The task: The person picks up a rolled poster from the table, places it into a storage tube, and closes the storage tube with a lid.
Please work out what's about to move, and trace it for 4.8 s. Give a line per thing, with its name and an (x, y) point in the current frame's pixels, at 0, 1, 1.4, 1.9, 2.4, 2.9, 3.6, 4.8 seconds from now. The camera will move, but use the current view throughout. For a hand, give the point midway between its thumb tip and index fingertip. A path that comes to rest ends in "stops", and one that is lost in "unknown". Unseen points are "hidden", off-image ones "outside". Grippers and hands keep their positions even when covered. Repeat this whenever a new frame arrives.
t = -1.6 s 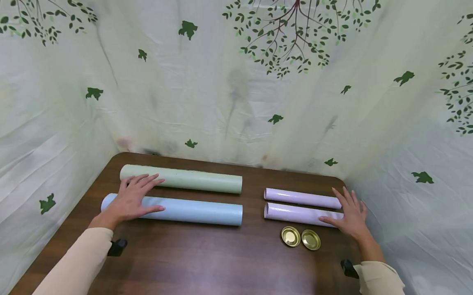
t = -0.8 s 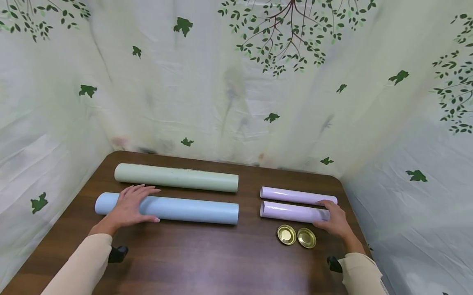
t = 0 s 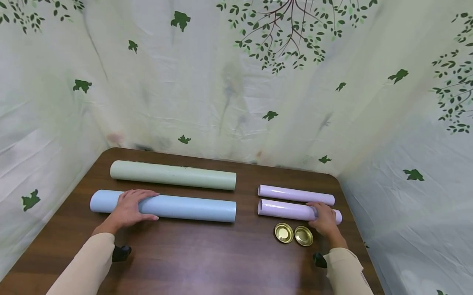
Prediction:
light blue storage tube: (164, 206) (164, 206) (164, 206) (164, 206) (164, 206) (164, 206) (163, 203) (161, 192)
left hand: (152, 206) (152, 205) (152, 205) (153, 205) (152, 205) (152, 205) (150, 202) (148, 192)

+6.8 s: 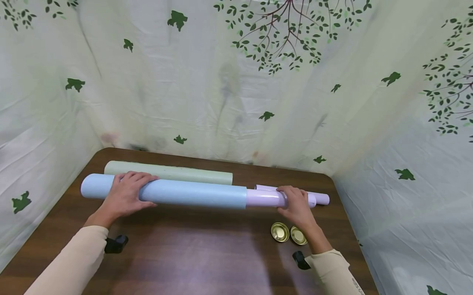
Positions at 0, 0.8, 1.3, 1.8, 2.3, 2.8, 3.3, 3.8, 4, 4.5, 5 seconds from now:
rolled lavender poster: (270, 198) (258, 198) (253, 199) (252, 200) (252, 201) (251, 202) (256, 203) stops
right hand: (271, 200) (257, 200) (250, 201) (243, 201) (240, 200) (240, 201) (258, 200) (275, 204) (277, 205) (274, 206) (271, 207)

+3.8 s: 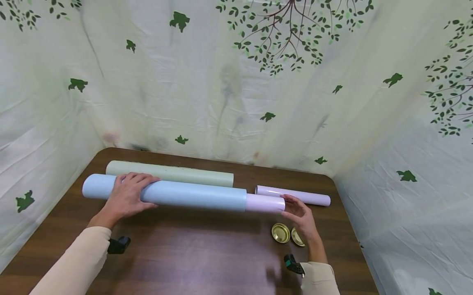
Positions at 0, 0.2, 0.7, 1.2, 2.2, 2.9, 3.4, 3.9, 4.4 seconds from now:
rolled lavender poster: (259, 203) (259, 204) (258, 205) (258, 206) (255, 204) (251, 203) (248, 202) hidden hidden
right hand: (276, 205) (277, 206) (275, 206) (272, 207) (258, 204) (249, 202) (241, 202) (238, 200) (237, 200)

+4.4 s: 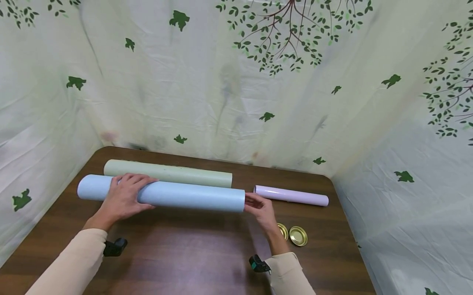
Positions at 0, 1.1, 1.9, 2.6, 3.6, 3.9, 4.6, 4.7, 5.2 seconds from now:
round gold metal lid: (298, 236) (298, 236) (298, 236) (298, 236) (299, 236) (303, 235) (301, 231) (301, 230) (292, 224)
right hand: (236, 200) (266, 210) (291, 226) (288, 234) (289, 232) (292, 232) (290, 227) (289, 227) (279, 220)

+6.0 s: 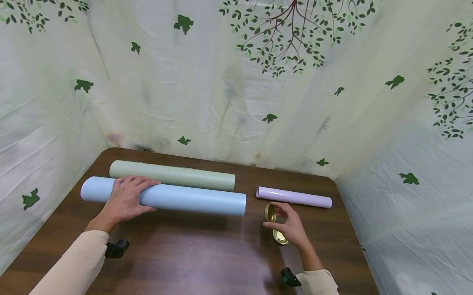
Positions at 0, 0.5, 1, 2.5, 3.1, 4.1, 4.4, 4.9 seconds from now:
round gold metal lid: (271, 214) (261, 211) (256, 208) (249, 204) stops
right hand: (261, 214) (253, 210) (248, 209) (240, 204) stops

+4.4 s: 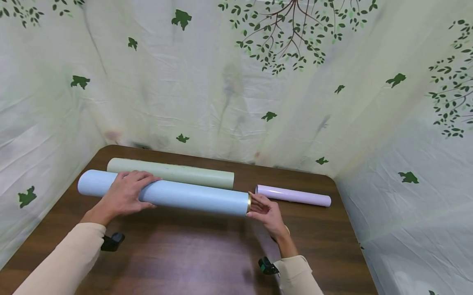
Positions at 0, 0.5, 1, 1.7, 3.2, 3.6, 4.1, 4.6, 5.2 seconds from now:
light blue storage tube: (163, 193) (162, 192) (164, 191) (168, 192) (161, 192) (158, 191) (156, 194) (159, 199) (160, 205)
left hand: (151, 193) (150, 192) (150, 190) (154, 191) (152, 192) (152, 192) (151, 194) (154, 199) (151, 205)
right hand: (241, 203) (240, 203) (241, 200) (244, 201) (223, 199) (210, 200) (206, 200) (206, 205) (203, 210)

